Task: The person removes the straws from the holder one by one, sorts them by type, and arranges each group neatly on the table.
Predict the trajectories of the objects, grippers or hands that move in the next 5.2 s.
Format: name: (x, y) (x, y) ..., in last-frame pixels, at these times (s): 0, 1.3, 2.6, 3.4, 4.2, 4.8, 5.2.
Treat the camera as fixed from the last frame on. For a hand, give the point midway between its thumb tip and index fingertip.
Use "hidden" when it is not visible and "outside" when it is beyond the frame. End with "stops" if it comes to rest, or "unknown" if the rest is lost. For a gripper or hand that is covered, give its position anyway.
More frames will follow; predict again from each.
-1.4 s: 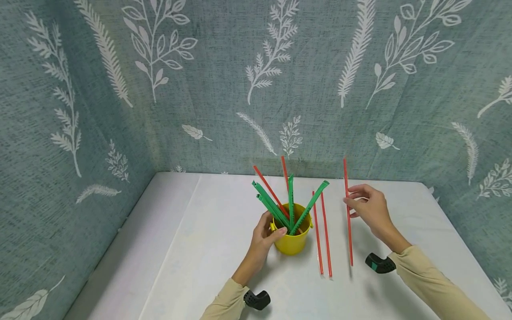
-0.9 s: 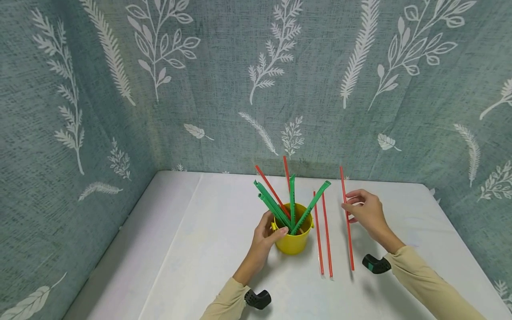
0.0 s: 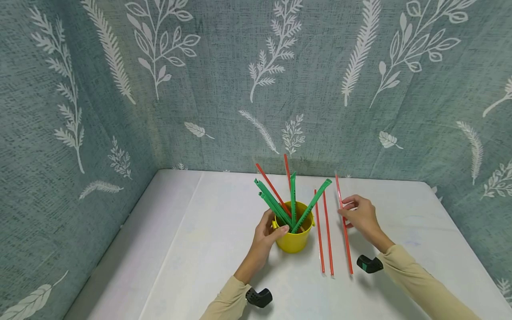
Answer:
red straw: (344, 225) (341, 234) stops
right hand: (333, 206) (329, 215) (333, 211) (337, 205) (332, 198) (324, 193) (312, 190)

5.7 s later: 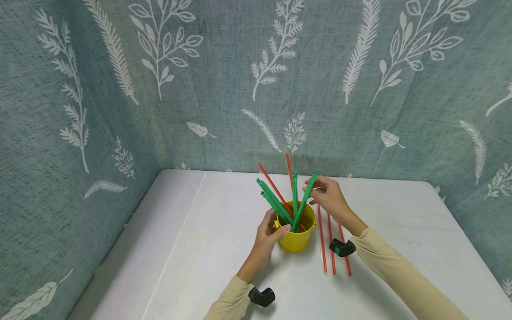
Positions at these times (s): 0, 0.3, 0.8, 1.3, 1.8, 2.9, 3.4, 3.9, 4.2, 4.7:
red straw: (292, 185) (292, 185) (293, 194) (303, 190) (312, 185) (327, 180) (344, 175) (363, 170) (365, 173) (367, 180)
green paper-wrapped straw: (304, 203) (298, 201) (292, 199) stops
right hand: (298, 187) (292, 188) (282, 189) (293, 187) (303, 181) (322, 175) (340, 168) (359, 165) (360, 168) (361, 173)

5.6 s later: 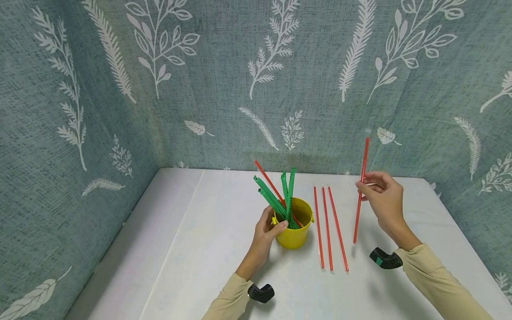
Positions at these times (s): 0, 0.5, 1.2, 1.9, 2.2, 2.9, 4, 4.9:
red straw: (361, 190) (359, 199) (356, 210) (354, 218) (353, 220) (353, 223) (350, 227) (348, 229)
right hand: (352, 178) (348, 184) (344, 194) (341, 200) (340, 202) (339, 206) (337, 211) (340, 208)

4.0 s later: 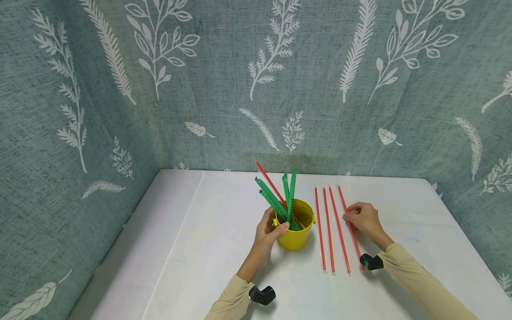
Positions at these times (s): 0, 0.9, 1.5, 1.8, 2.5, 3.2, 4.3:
right hand: (338, 212) (341, 209) (339, 197) (335, 194) (322, 190) (305, 185) (283, 185)

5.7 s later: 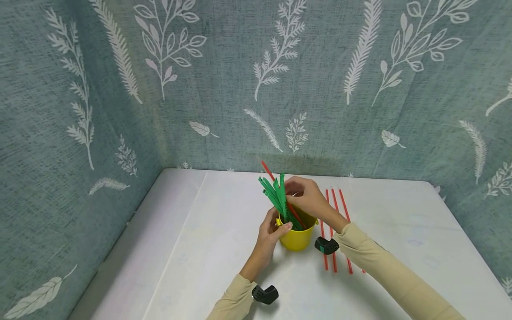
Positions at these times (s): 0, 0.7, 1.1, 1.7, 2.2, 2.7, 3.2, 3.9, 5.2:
red straw: (285, 196) (302, 184) (310, 180) (320, 174) (333, 167) (354, 162) (362, 174) (376, 189) (368, 220)
right hand: (275, 191) (294, 180) (302, 175) (314, 168) (328, 163) (347, 159) (355, 169) (368, 179) (357, 204)

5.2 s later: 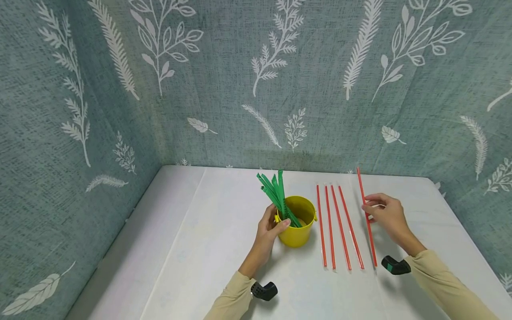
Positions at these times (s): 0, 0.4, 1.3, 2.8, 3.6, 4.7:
red straw: (367, 217) (365, 222) (361, 227) (358, 224) stops
green paper-wrapped straw: (282, 196) (282, 196) (282, 196) (282, 196) (282, 196) (294, 189)
right hand: (356, 201) (353, 205) (350, 213) (329, 189) (288, 194) (287, 192)

